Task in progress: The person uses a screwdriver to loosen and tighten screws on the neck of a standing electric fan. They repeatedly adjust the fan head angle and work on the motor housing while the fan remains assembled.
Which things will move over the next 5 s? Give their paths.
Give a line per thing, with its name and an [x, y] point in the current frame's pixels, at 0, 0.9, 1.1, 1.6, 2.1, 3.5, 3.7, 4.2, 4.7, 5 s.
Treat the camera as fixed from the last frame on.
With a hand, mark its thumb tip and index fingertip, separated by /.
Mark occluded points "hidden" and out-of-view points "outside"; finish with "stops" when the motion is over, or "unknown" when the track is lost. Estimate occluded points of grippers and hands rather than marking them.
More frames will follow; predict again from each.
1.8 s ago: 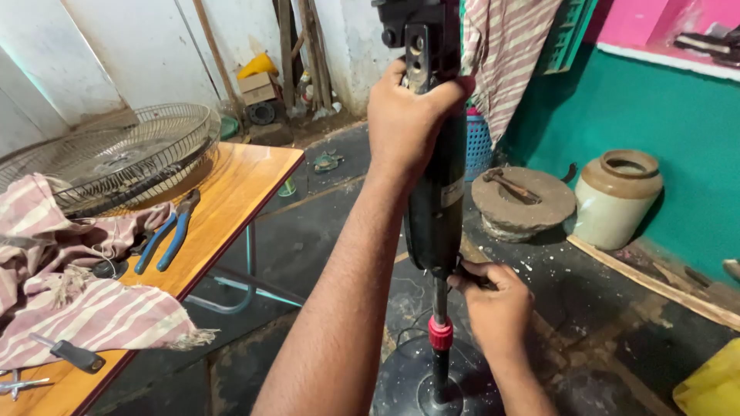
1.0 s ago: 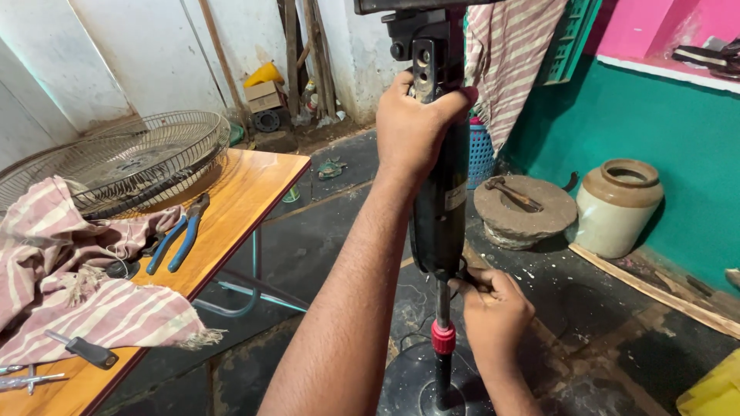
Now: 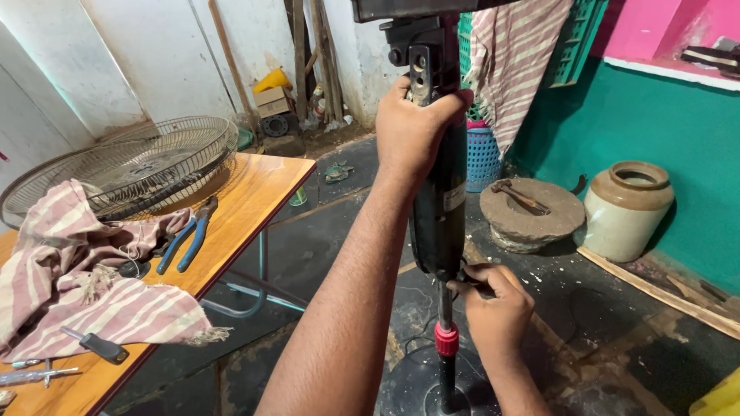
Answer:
black pedestal fan: [439, 206] [441, 202] [437, 203] [443, 205] [442, 206] [445, 213] [442, 218] [447, 218] [453, 221] [454, 213]
small black screw knob: [473, 283] [474, 277] [474, 281] [484, 272] [498, 313] hidden hidden hidden hidden hidden
left hand: [463, 96]/[447, 91] [464, 94]/[451, 93] [463, 95]/[448, 91] [463, 89]/[435, 85] [461, 92]/[433, 90] [458, 121]/[422, 98] [451, 123]/[422, 101] [454, 119]/[419, 97] [455, 126]/[426, 102] [450, 129]/[432, 110]
right hand: [455, 280]/[471, 266] [459, 271]/[465, 274] [458, 276]/[466, 283] [468, 261]/[471, 271] [501, 278]/[493, 287] [434, 327]/[442, 331] [432, 360]/[430, 335] [437, 335]/[447, 337] [435, 337]/[445, 339] [440, 353]/[443, 342]

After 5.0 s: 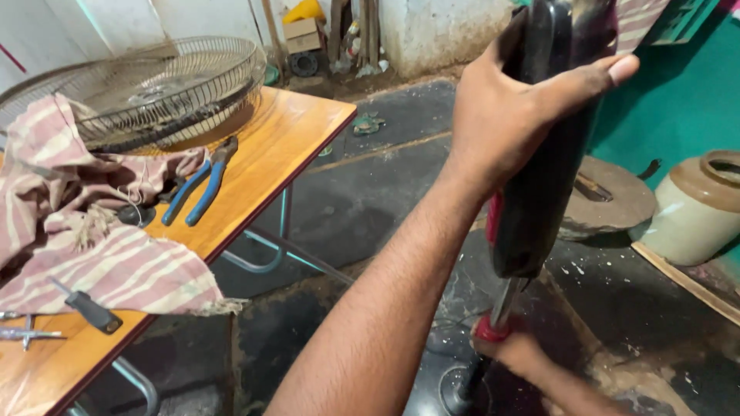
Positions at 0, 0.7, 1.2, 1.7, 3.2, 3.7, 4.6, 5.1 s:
black pedestal fan: [538, 196] [536, 200] [540, 201] [534, 203] [530, 209] [537, 214] [522, 200] [510, 204]
left hand: [623, 79]/[570, 50] [624, 78]/[583, 43] [644, 74]/[601, 38] [640, 82]/[585, 37] [617, 132]/[565, 95] [577, 196]/[515, 143] [580, 206]/[525, 154] [567, 226]/[504, 170]
right hand: [474, 345]/[479, 333] [479, 352]/[479, 316] [473, 340]/[489, 318] [467, 327]/[489, 322] [481, 355]/[481, 318] [536, 329]/[518, 292] [489, 306]/[501, 265] [482, 306]/[498, 276]

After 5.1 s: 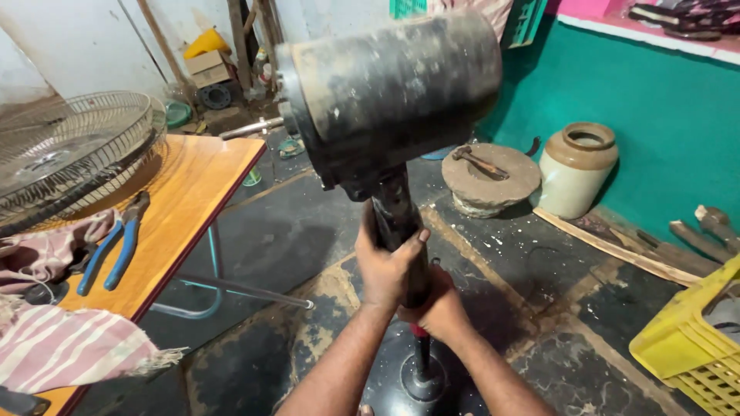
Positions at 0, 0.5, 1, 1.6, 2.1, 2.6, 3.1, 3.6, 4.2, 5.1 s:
black pedestal fan: [397, 217] [399, 220] [410, 226] [408, 233] [408, 236] [407, 238] stops
left hand: [426, 230]/[380, 194] [425, 229]/[380, 196] [444, 243]/[392, 206] [431, 282]/[424, 255] [431, 280]/[421, 259] [433, 277]/[418, 262] [434, 277]/[414, 259] [432, 277]/[412, 258] [431, 278]/[413, 259] [432, 279]/[410, 251]
right hand: [400, 304]/[409, 275] [456, 325]/[453, 301] [451, 299]/[448, 291] [447, 313]/[445, 302] [438, 310]/[439, 302] [438, 307]/[438, 300] [451, 308]/[445, 298] [442, 304]/[438, 303] [435, 311]/[437, 305] [449, 294]/[445, 301]

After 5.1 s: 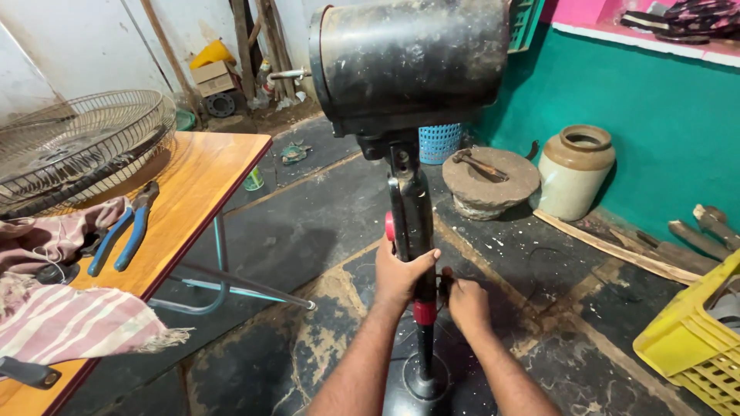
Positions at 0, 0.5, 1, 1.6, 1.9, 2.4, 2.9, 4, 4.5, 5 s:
right hand: [453, 277]/[449, 285] [458, 278]/[455, 277] [449, 290]/[446, 282] [450, 285]/[445, 285] [448, 291]/[444, 293] [453, 286]/[448, 295] [444, 296]/[443, 284] [450, 283]/[445, 291] [456, 284]/[447, 300] [449, 286]/[443, 292]

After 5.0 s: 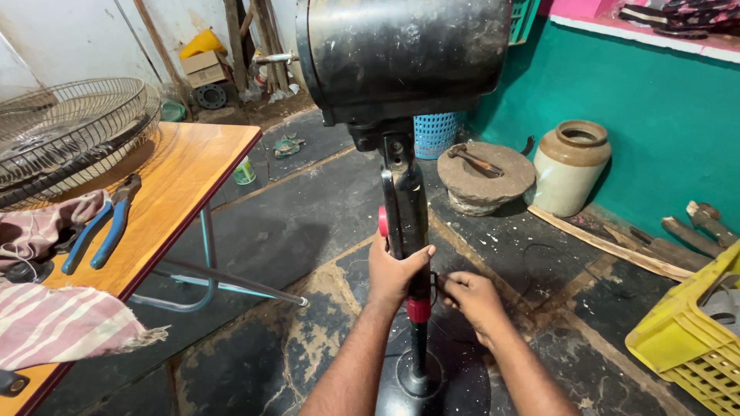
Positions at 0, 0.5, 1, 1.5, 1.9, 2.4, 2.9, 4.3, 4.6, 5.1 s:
small metal bolt: [443, 283] [439, 285] [441, 285] [441, 282] [440, 281] [440, 283] [441, 282] [440, 280] [440, 279] [451, 268]
right hand: [444, 284]/[437, 290] [442, 285]/[441, 289] [441, 284]/[434, 284] [442, 286]/[438, 279] [440, 286]/[436, 280] [440, 291]/[439, 281] [444, 285]/[439, 281] [439, 286]/[438, 279] [441, 290]/[440, 272] [450, 283]/[450, 264]

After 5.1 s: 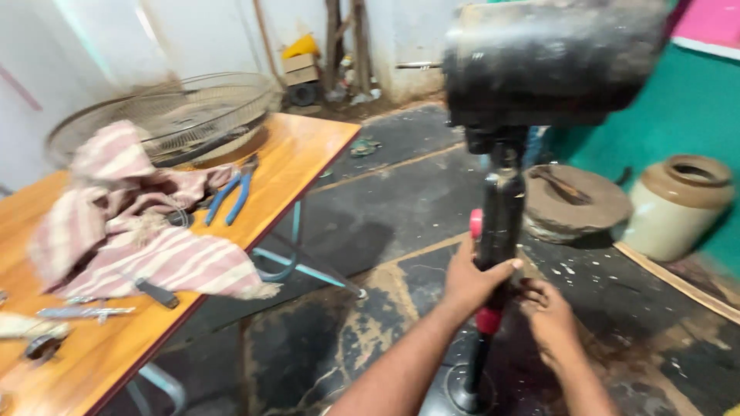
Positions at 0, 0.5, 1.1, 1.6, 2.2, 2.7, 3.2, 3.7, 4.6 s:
black pedestal fan: [501, 217] [480, 231] [480, 231] [480, 231] [480, 231] [480, 231] [480, 231] [480, 231] [499, 218]
small metal bolt: [523, 289] [412, 293] hidden hidden hidden hidden hidden hidden hidden
yellow and green screwdriver: hidden hidden hidden hidden hidden [44, 283] [192, 302] [347, 322] [552, 349]
pink striped cloth: [179, 266] [179, 266] [179, 266] [179, 266] [179, 266] [163, 256] [132, 265] [132, 265] hidden
clear tester screwdriver: [83, 312] [83, 312] [83, 312] [62, 316] [70, 345] [70, 345] [70, 345] [70, 345] hidden
left hand: [516, 267]/[487, 239] [362, 304]/[371, 327] [5, 347]/outside outside [12, 344]/[28, 322] [18, 345]/outside outside [345, 324]/[344, 316] [531, 248]/[507, 213]
right hand: [519, 303]/[522, 284] [417, 303]/[433, 283] [92, 305]/[89, 285] [89, 315]/[111, 312] [99, 302]/[103, 291] [45, 306]/[72, 309] outside [374, 362]/[375, 307] [568, 377]/[563, 363]

